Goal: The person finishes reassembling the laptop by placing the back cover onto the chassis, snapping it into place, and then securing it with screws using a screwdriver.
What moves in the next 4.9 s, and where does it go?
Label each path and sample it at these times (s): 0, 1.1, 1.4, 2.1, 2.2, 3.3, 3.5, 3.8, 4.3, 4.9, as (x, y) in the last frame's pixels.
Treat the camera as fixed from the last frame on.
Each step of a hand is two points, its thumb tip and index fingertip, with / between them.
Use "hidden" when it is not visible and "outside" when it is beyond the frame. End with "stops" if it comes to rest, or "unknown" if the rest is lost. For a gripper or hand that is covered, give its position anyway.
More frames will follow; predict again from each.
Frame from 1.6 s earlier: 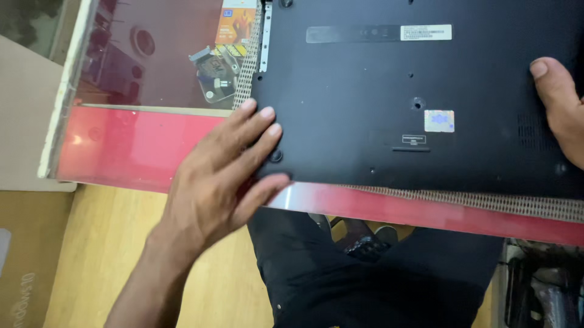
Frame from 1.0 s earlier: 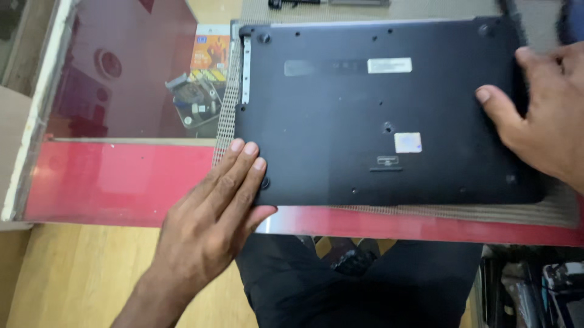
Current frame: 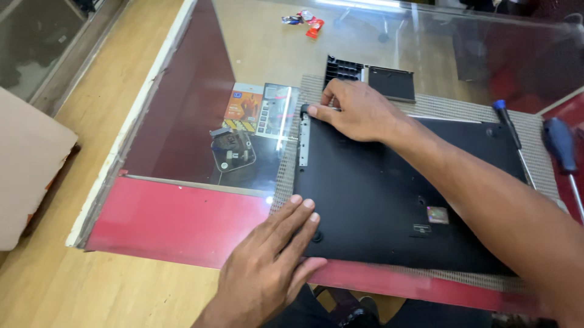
black laptop: (412, 187) (411, 189) (424, 189) (463, 190) (467, 189) (462, 196) (456, 195) (436, 189) (456, 195) (441, 192)
left hand: (328, 263)/(318, 223) (336, 267)/(333, 216) (398, 266)/(358, 228) (455, 268)/(440, 202) (463, 262)/(459, 195) (524, 148)/(492, 132) (528, 141)/(487, 131) (551, 139)/(487, 133) (542, 130)/(478, 129) (543, 132)/(488, 131)
right hand: (311, 114)/(326, 117) (398, 160)/(390, 114) (465, 201)/(464, 147) (546, 160)/(543, 135) (552, 158)/(545, 135) (578, 168)/(561, 164) (569, 170)/(547, 178) outside/(567, 212) (551, 270)/(572, 264) (534, 268)/(563, 277)

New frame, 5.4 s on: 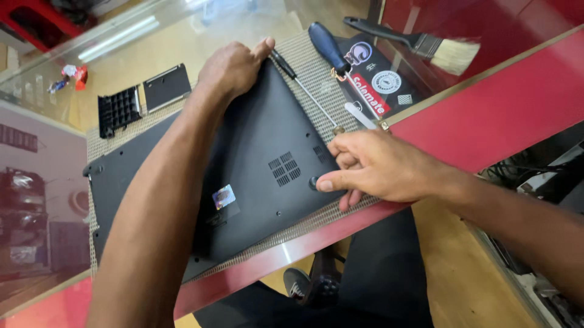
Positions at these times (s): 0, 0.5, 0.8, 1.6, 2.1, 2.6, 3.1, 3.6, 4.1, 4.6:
black laptop: (214, 171) (206, 177) (210, 173) (173, 193) (177, 189) (197, 178) (189, 199) (185, 216) (173, 211) (233, 192)
left hand: (273, 44)/(250, 80) (219, 57)/(220, 67) (203, 290)/(166, 254) outside/(115, 308) outside/(82, 298) (142, 311)/(53, 258) (39, 308)/(58, 270) unknown
right hand: (318, 188)/(351, 178) (322, 179)/(348, 183) (327, 176)/(324, 127) (326, 162)/(311, 118) (337, 155)/(320, 113) (328, 142)/(331, 144) (324, 157)/(331, 126) (212, 101)/(210, 93) (189, 87)/(192, 97) (226, 76)/(232, 75)

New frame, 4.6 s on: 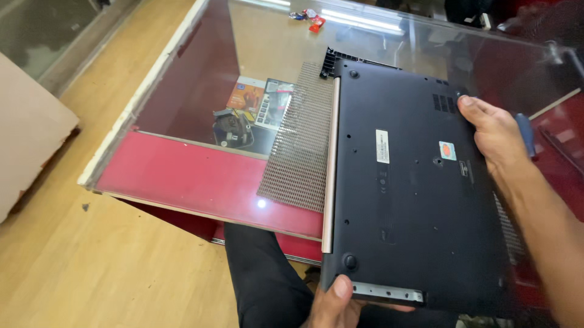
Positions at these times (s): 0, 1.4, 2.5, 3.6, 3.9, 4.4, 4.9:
black laptop: (415, 182) (462, 206) (476, 214) (392, 177) (376, 162) (399, 166) (407, 174)
left hand: (343, 287)/(355, 254) (385, 156)/(397, 165) (341, 115)/(374, 163) (377, 132)/(369, 121) (388, 95)/(371, 100) (403, 100)/(373, 117) (412, 108)/(380, 117)
right hand: (463, 105)/(457, 106) (465, 110)/(449, 111) (459, 123)/(445, 123) (504, 131)/(493, 121) (526, 185)/(498, 175) (530, 226)/(515, 250) (483, 264)/(513, 273)

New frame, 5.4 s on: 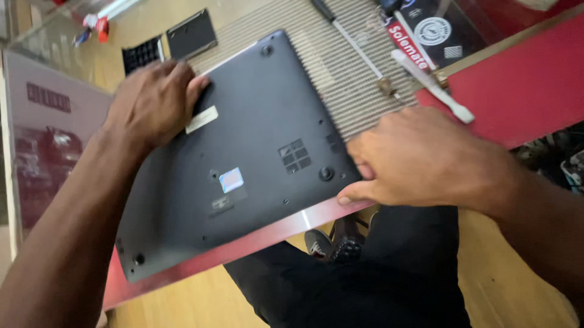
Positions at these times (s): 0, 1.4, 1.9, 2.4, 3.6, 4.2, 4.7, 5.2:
black laptop: (217, 159) (215, 154) (219, 157) (249, 143) (248, 157) (246, 157) (228, 163) (196, 171)
left hand: (207, 84)/(185, 94) (271, 221)/(254, 138) (292, 202)/(274, 138) (342, 176)/(349, 139) (342, 192)/(350, 163) (340, 175)/(343, 167) (348, 174)/(359, 150) (298, 209)/(281, 179)
right hand: (340, 208)/(381, 190) (338, 186)/(339, 176) (337, 191)/(336, 184) (361, 190)/(359, 183) (357, 196)/(350, 190) (358, 193)/(347, 187) (343, 170)/(345, 165) (326, 176)/(322, 177)

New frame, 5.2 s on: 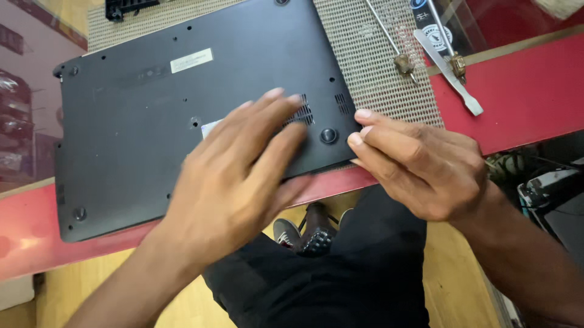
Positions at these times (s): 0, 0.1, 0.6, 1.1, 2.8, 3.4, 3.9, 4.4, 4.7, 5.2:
black laptop: (199, 108) (195, 106) (178, 95) (145, 82) (159, 92) (83, 107) (105, 102) (135, 102) (117, 97) (120, 87)
left hand: (317, 176)/(303, 137) (276, 172)/(275, 147) (246, 151)/(256, 129) (220, 135)/(235, 106) (120, 199)/(111, 182) outside outside (8, 229)/outside (137, 183)/(142, 168) (208, 168)/(204, 145)
right hand: (354, 143)/(353, 142) (348, 141)/(350, 142) (337, 156)/(364, 105) (330, 113)/(334, 69) (389, 117)/(369, 91) unknown

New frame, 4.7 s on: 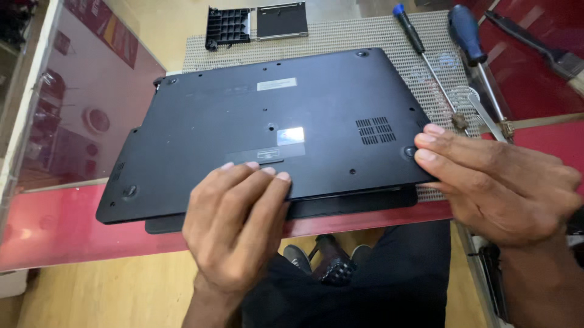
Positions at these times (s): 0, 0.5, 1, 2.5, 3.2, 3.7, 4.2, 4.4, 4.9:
black laptop: (274, 126) (293, 120) (291, 135) (281, 140) (245, 148) (249, 147) (256, 149) (255, 146) (263, 136)
left hand: (286, 197)/(284, 185) (347, 193)/(341, 174) (314, 227)/(314, 199) (321, 210)/(329, 200) (67, 221)/(79, 209) (73, 213)/(76, 199) (108, 171)/(124, 135) (124, 177)/(125, 133) (111, 166)/(112, 136)
right hand: (425, 163)/(417, 160) (430, 188)/(432, 170) (409, 106)/(394, 78) (447, 247)/(395, 204) (396, 243)/(388, 200) (402, 257)/(386, 206) (398, 254)/(392, 192) (397, 244)/(410, 150) (491, 190)/(452, 120)

